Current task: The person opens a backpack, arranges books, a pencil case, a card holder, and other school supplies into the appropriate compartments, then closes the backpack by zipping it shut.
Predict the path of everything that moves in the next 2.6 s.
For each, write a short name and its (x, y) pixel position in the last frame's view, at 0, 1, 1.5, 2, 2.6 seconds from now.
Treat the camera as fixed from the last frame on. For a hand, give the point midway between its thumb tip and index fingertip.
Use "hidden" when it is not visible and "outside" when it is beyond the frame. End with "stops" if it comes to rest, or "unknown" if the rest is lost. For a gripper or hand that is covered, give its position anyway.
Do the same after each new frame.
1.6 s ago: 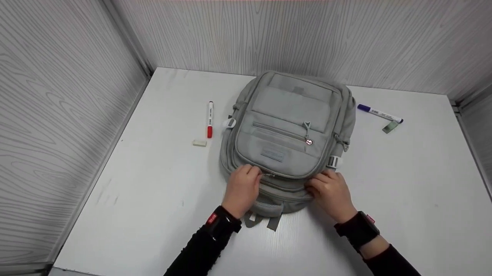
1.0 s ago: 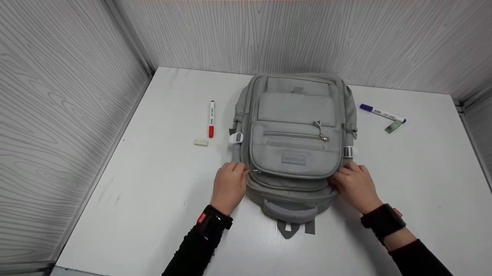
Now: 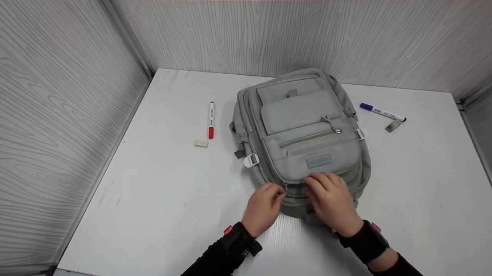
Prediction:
left hand: (281, 190) (261, 161) (251, 139) (199, 138) unknown
right hand: (304, 180) (305, 178) (308, 178) (330, 169) unknown

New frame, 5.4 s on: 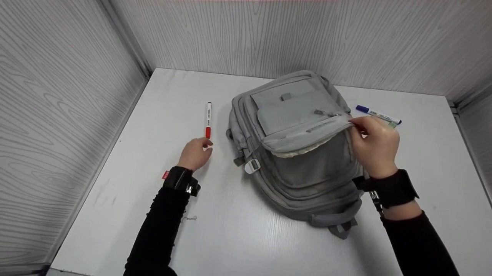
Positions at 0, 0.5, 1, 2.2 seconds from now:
red-capped marker: (208, 120) (208, 122) (207, 132) (296, 162)
left hand: (213, 145) (205, 138) (192, 141) (289, 174)

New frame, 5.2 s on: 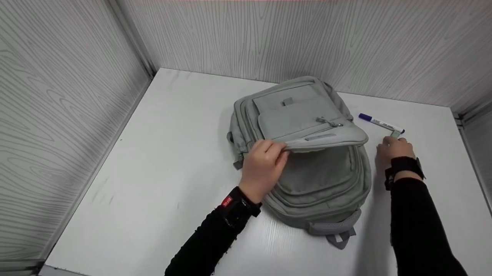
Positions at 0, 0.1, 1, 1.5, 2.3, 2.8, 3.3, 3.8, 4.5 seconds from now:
blue-capped marker: (381, 123) (381, 123) (381, 123) (381, 123) (381, 123) (381, 123) (380, 123) (379, 129) (375, 164)
right hand: (378, 139) (379, 141) (331, 151) (318, 142) (370, 145) (386, 131) (385, 130) (393, 135) (377, 179)

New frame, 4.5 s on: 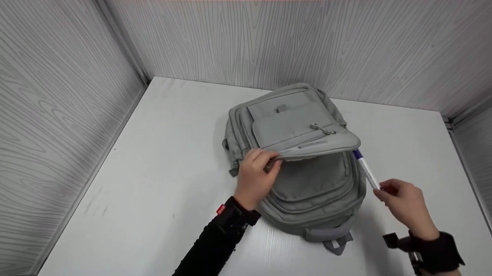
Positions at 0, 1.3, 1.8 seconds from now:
left hand: (276, 154) (282, 159) (285, 184)
right hand: (371, 184) (313, 145) (354, 162)

